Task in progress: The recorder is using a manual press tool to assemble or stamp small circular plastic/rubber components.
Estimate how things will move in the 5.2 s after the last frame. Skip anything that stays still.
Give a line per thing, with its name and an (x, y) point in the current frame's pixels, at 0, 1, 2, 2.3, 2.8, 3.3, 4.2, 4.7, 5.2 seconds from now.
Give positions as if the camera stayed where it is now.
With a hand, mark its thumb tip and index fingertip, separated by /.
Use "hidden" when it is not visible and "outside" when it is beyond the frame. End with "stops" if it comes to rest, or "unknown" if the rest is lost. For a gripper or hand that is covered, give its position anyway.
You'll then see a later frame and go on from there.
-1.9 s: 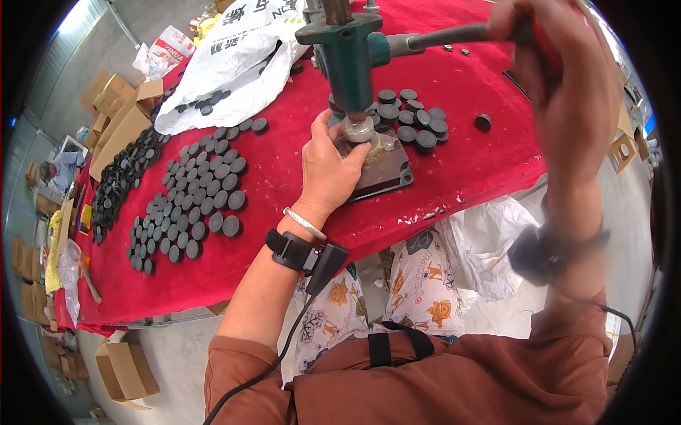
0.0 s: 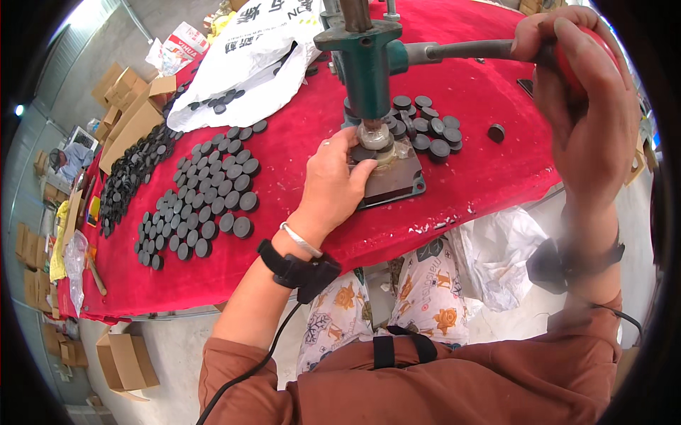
press lever with red ball knob: (492, 49) (474, 107) (475, 99) (481, 99) (473, 96) (480, 105) (496, 42) (476, 115) (478, 52)
left hand: (367, 161)/(350, 128) (369, 155)/(336, 115) (247, 146)/(238, 131) (275, 174)/(260, 148) (333, 175)/(324, 143) (331, 176)/(325, 163) (381, 149)/(348, 118) (364, 154)/(331, 119) (318, 184)/(305, 174)
right hand: (573, 48)/(545, 39) (503, 213)/(515, 186) (519, 207)/(529, 178) (533, 195)/(542, 175) (521, 195)/(532, 165) (512, 188)/(525, 164) outside/(533, 8) (497, 207)/(506, 189) (536, 59)/(525, 49)

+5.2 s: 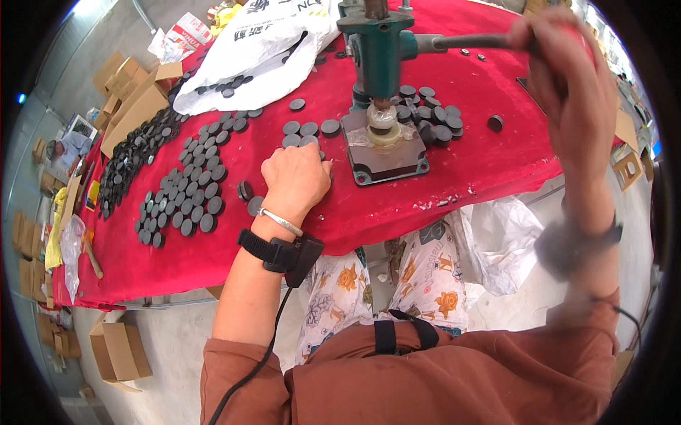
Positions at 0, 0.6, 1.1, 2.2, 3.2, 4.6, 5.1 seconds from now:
press lever with red ball knob: (487, 41) (485, 21) (494, 51) (499, 62) (476, 14) (458, 1) (450, 3)
black round plastic cap: hidden (312, 139) (312, 139) (369, 135) (370, 128) hidden hidden
left hand: (329, 165)/(316, 155) (374, 139)/(354, 110) (382, 134)/(357, 104) (377, 145)/(361, 117) (388, 135)/(357, 95) (398, 141)/(354, 101) (443, 129)/(402, 94)
right hand: (536, 49)/(527, 41) outside (536, 77)/(533, 56) (540, 96)/(538, 73) outside unknown

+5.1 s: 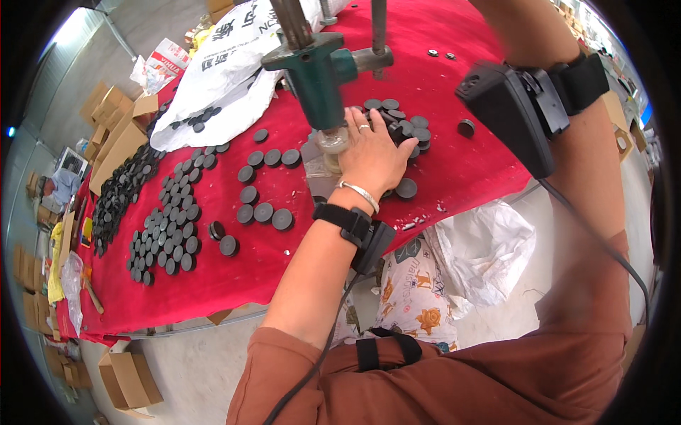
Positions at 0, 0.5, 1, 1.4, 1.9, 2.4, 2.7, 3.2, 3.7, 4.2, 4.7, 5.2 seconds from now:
press lever with red ball knob: (379, 13) (385, 27) (370, 22) (380, 18) (424, 85) (422, 109) (420, 96) (417, 94) (418, 48) (417, 49) (420, 106) (422, 45)
black round plastic cap: (282, 219) (298, 193) (316, 165) (326, 157) (330, 158) (329, 151) (326, 152) hidden hidden hidden hidden hidden
black round plastic cap: (272, 158) (272, 158) (272, 158) (272, 158) (272, 158) (272, 158) (272, 158) (272, 158) (290, 159) (323, 156) hidden hidden
left hand: (407, 143)/(362, 113) (293, 225)/(287, 202) (334, 168)/(314, 135) (345, 158)/(326, 130) (349, 164)/(314, 124) (345, 162)/(318, 119) (342, 162)/(316, 123) (289, 164)/(274, 153) (299, 165)/(282, 143) (346, 160)/(319, 131) (322, 161)/(302, 132) (292, 155)/(282, 138)
right hand: outside outside outside outside (471, 132)/(484, 118) (443, 194)/(471, 177) (448, 172)/(470, 154) (456, 166)/(477, 144) (446, 35)/(467, 20) (459, 46)/(471, 29) (435, 199)/(465, 185) (464, 44)/(464, 21)

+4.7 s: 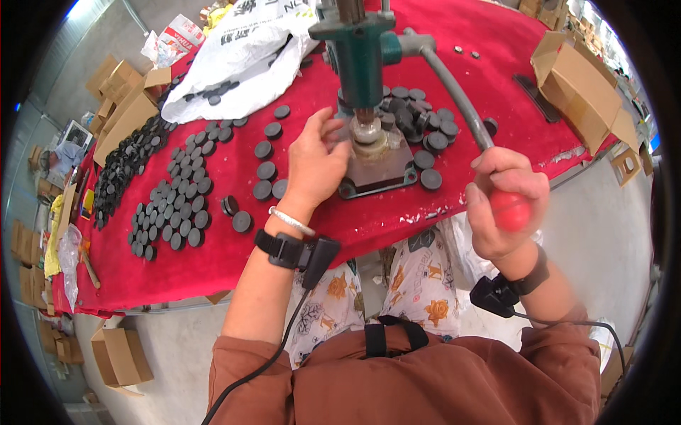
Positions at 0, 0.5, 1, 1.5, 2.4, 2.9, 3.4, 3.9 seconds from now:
press lever with red ball knob: (460, 98) (490, 41) (499, 38) (457, 93) (466, 93) (500, 46) (470, 84) (468, 99)
black round plastic cap: (310, 129) (308, 125) (353, 137) (348, 140) hidden hidden hidden hidden
black round plastic cap: (272, 131) (272, 131) (272, 131) (272, 131) (288, 119) (353, 139) stops
left hand: (343, 143)/(325, 112) (310, 135)/(301, 117) (364, 142)/(346, 114) (359, 144)/(341, 110) (294, 133)/(286, 116) (372, 143)/(345, 110) (382, 149)/(336, 108) (379, 151)/(338, 109)
right hand: (464, 191)/(498, 179) (517, 48)/(520, 26) (528, 19)/(537, 17) (501, 168)/(503, 161) (488, 184)/(499, 173) (532, 35)/(511, 42) (510, 154)/(515, 145) (476, 182)/(490, 171)

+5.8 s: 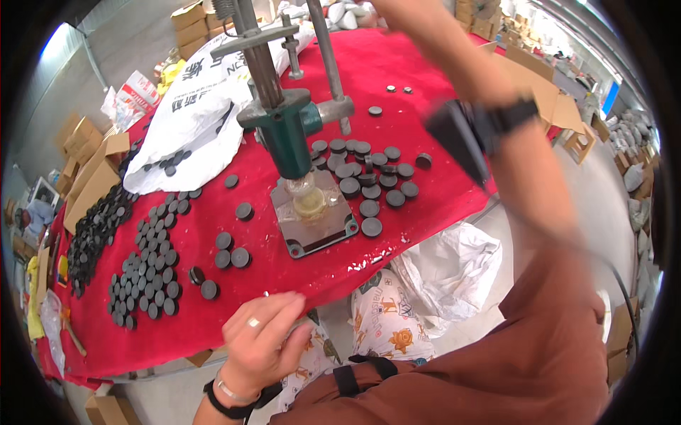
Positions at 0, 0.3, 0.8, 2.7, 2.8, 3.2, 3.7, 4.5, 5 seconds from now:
press lever with red ball knob: (323, 45) (344, 48) stops
left hand: (310, 320)/(307, 298) (265, 330)/(264, 320) (241, 311)/(231, 296) (291, 271)/(263, 237) (293, 271)/(265, 237) (228, 293)/(191, 262) (199, 288)/(170, 260) (148, 294)/(117, 285) (181, 280)/(142, 272)
right hand: outside (385, 235)/(381, 215) (406, 172)/(402, 158) (220, 234)/(212, 226) (224, 236)/(215, 228) (159, 211)/(162, 188) (165, 245)/(161, 239) (121, 286)/(116, 274) (160, 270)/(149, 263)

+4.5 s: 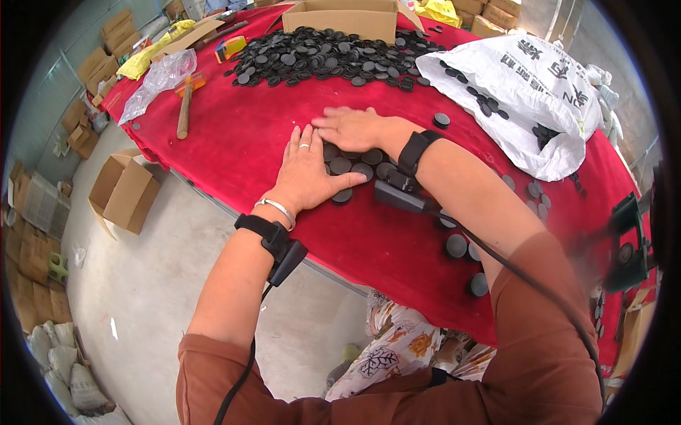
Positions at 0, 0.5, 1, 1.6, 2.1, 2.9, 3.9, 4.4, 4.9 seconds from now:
black round plastic cap: hidden hidden hidden (511, 284) (518, 279) hidden (527, 351) (539, 341) (544, 345)
left hand: (359, 179)/(316, 128) (426, 216)/(380, 156) (434, 218)/(407, 157) (413, 212)/(400, 160) (493, 274)/(498, 256) (493, 303)/(513, 314) (501, 360)/(510, 332) (512, 344)/(522, 318) (516, 345)/(523, 322)
right hand: (323, 135)/(320, 116) (402, 177)/(387, 153) (444, 139)/(433, 129) (605, 209)/(596, 182) unknown

